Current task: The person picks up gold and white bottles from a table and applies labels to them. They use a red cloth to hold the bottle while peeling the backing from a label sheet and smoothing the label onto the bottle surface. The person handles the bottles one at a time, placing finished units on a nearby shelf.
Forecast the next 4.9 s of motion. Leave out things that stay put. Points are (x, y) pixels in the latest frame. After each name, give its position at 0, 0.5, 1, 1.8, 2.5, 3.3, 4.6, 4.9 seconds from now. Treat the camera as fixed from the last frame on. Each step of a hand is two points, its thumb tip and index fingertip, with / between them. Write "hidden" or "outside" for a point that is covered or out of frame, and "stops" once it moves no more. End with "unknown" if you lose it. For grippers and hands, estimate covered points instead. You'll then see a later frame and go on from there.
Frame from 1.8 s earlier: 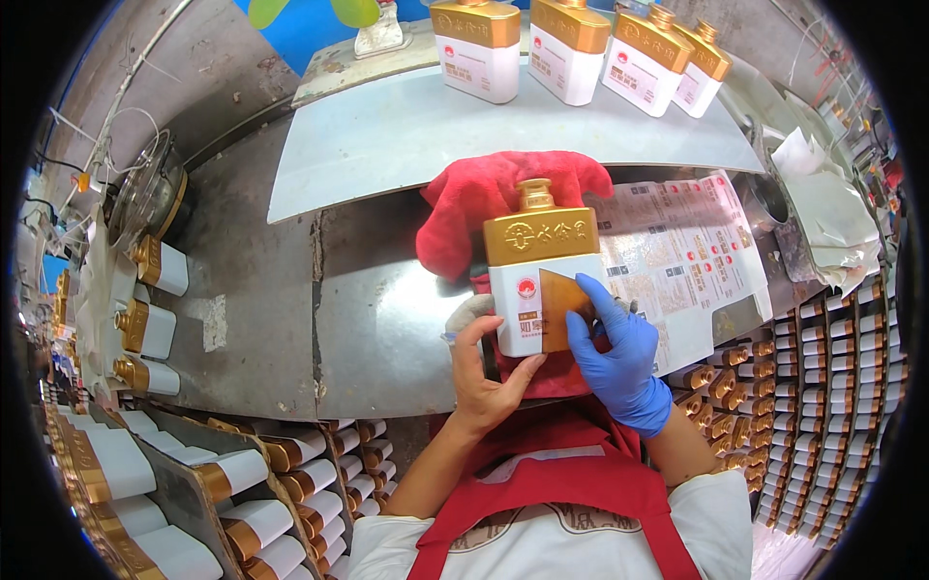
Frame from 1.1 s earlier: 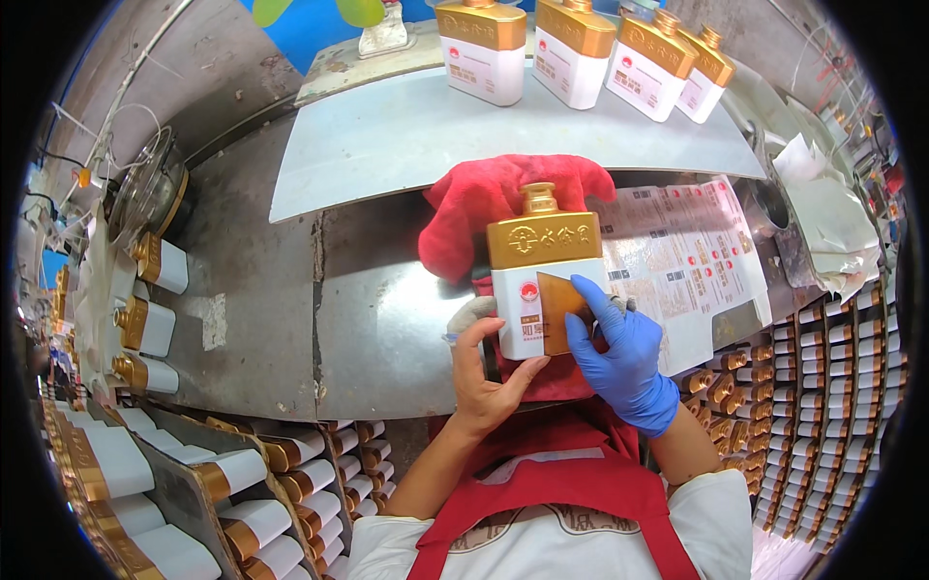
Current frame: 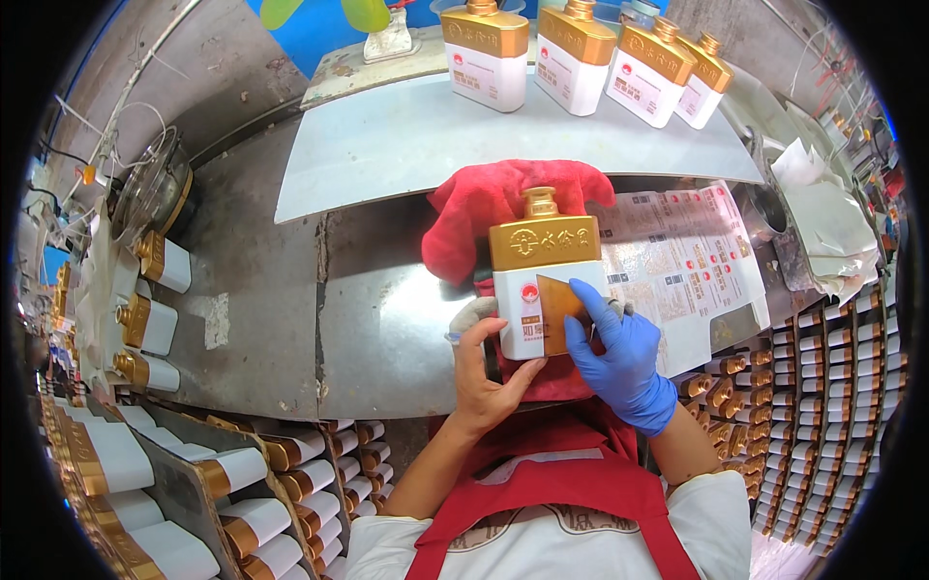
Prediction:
brown template card: (562, 315) (561, 314) (561, 313) (560, 313) (559, 313) (561, 311) (556, 313) (609, 303)
right hand: (575, 321)/(578, 282) (575, 321)/(576, 281) (574, 322)/(578, 279) (572, 321)/(578, 276) (569, 322)/(575, 278) (571, 320)/(577, 276) (568, 318)/(576, 276) (627, 302)/(637, 256)

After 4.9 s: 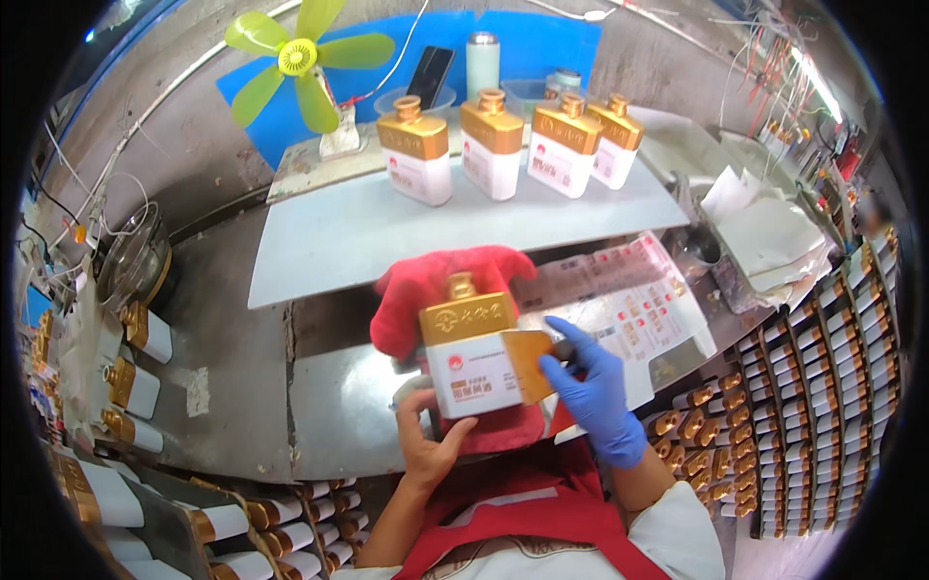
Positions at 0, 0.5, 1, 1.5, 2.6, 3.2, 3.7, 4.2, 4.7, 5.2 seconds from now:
gold and white bottle: (472, 352) (475, 356) (474, 366) (474, 360) (479, 414) (460, 427) (714, 373) (395, 182) (334, 186) (344, 180)
brown template card: (528, 362) (567, 253) (564, 287) (538, 325) hidden hidden hidden hidden hidden hidden
red squeegee: (560, 418) (607, 298) (613, 316) (584, 350) hidden hidden (751, 420) (438, 171) (389, 180) (571, 317)
left hand: (471, 420)/(431, 395) (463, 431)/(424, 395) (431, 384)/(419, 355) (432, 320)/(441, 310) (455, 443)/(440, 380) (455, 457)/(441, 361) (532, 479)/(512, 414) (314, 430)/(283, 402) (168, 351)/(141, 371) (175, 337)/(160, 353)
right hand: (544, 359)/(549, 319) (583, 254)/(581, 229) (577, 281)/(570, 261) (550, 317)/(542, 299) (536, 408)/(530, 392) (554, 447)/(562, 422) (730, 366)/(735, 349) (388, 124)/(411, 121) (352, 148)/(360, 131) (535, 267)/(536, 262)

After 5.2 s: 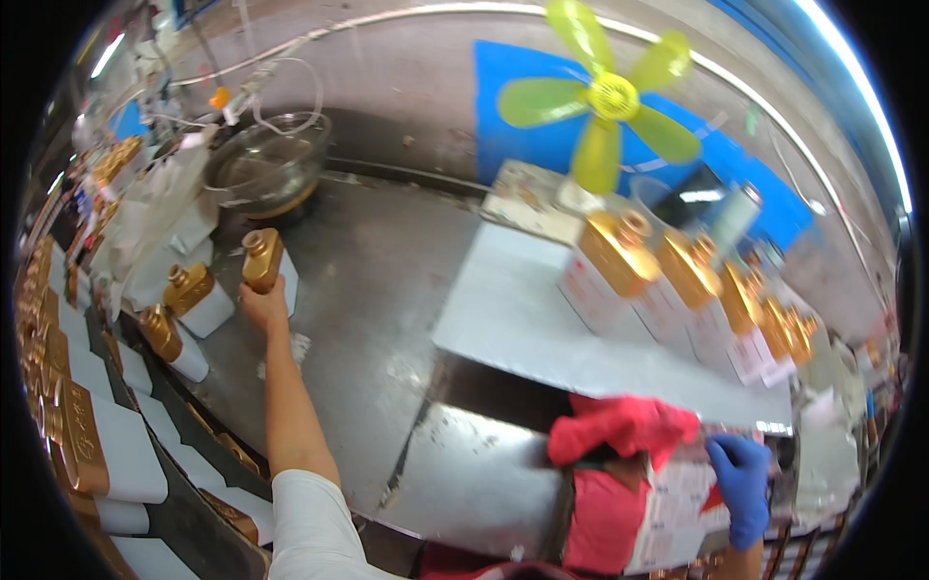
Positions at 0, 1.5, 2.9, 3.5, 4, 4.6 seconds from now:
gold and white bottle: (270, 271) (592, 488) (602, 479) (608, 480) (620, 484) (623, 485)
red squeegee: (713, 499) (736, 524) (728, 524) outside outside outside
barcode and text label: (655, 548) (655, 548) (655, 548) (655, 548) (655, 555) (657, 575)
left hand: (279, 278)/(251, 282) (568, 491)/(550, 450) (579, 475)/(571, 442) (585, 476)/(579, 445) (602, 480)/(593, 445) (607, 482)/(595, 444)
right hand: (711, 449)/(712, 444) (742, 494)/(758, 487) (739, 500)/(743, 507) (675, 555)/(686, 536) (666, 577)/(672, 564) (675, 571)/(675, 570)

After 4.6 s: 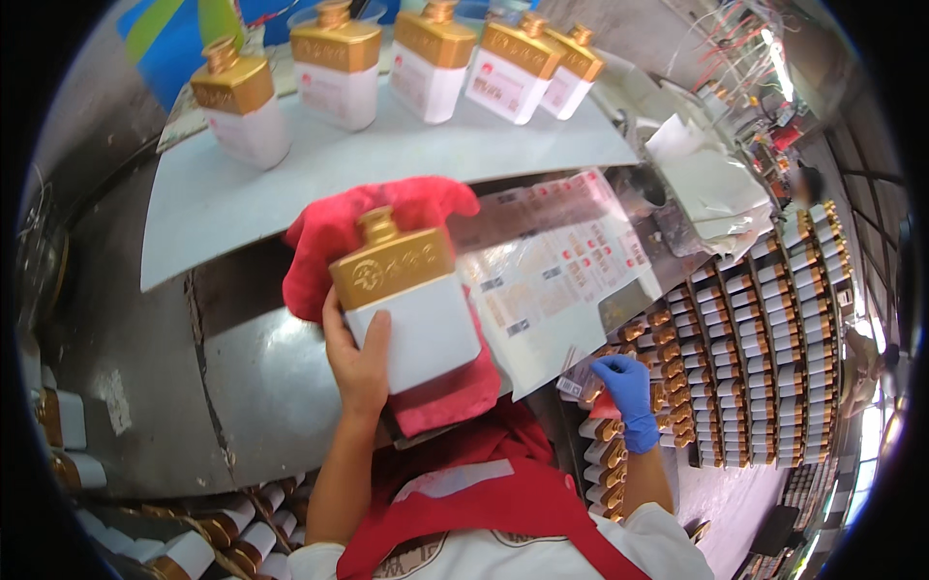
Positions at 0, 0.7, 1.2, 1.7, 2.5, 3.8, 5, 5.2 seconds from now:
gold and white bottle: (405, 306) (382, 329) (402, 303) stops
red squeegee: (604, 407) (645, 210) (670, 249) (555, 369) (505, 365) (495, 371) (488, 375) (486, 379)
barcode and text label: (579, 377) hidden hidden (445, 363) (417, 334) stops
left hand: (381, 314)/(343, 280) (354, 343)/(319, 310) (375, 313)/(343, 282) (346, 342)/(336, 288) (398, 334)/(336, 287) (369, 334)/(323, 290) (401, 343)/(333, 294) (400, 344)/(335, 297)
right hand: (598, 364)/(599, 361) (631, 191)/(633, 189) (661, 205)/(664, 207) (481, 335)/(476, 326) (454, 322)/(458, 265) (441, 330)/(450, 278) (432, 329)/(438, 281) (435, 330)/(441, 287)

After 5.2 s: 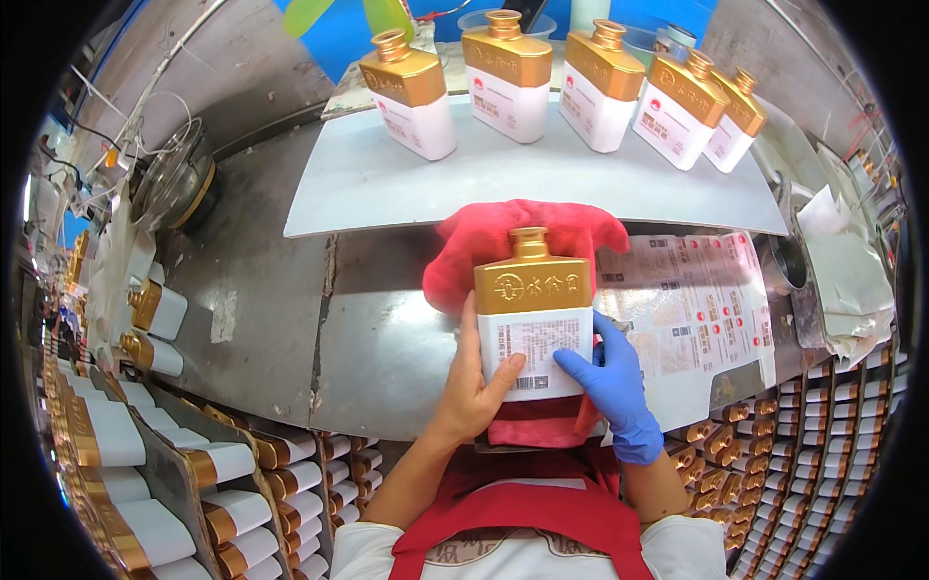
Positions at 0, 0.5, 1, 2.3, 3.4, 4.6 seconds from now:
red squeegee: (586, 416) (587, 406) (593, 414) (592, 407) (565, 263) (506, 433)
left hand: (521, 357)/(475, 295) (514, 332)/(474, 281) (521, 343)/(473, 282) (507, 338)/(475, 280) (499, 322)/(471, 271) (500, 435)/(461, 337)
right hand: (557, 355)/(576, 315) (563, 336)/(569, 316) (560, 345)/(570, 316) (566, 335)/(569, 316) (578, 282)/(577, 247) (536, 444)/(517, 435)

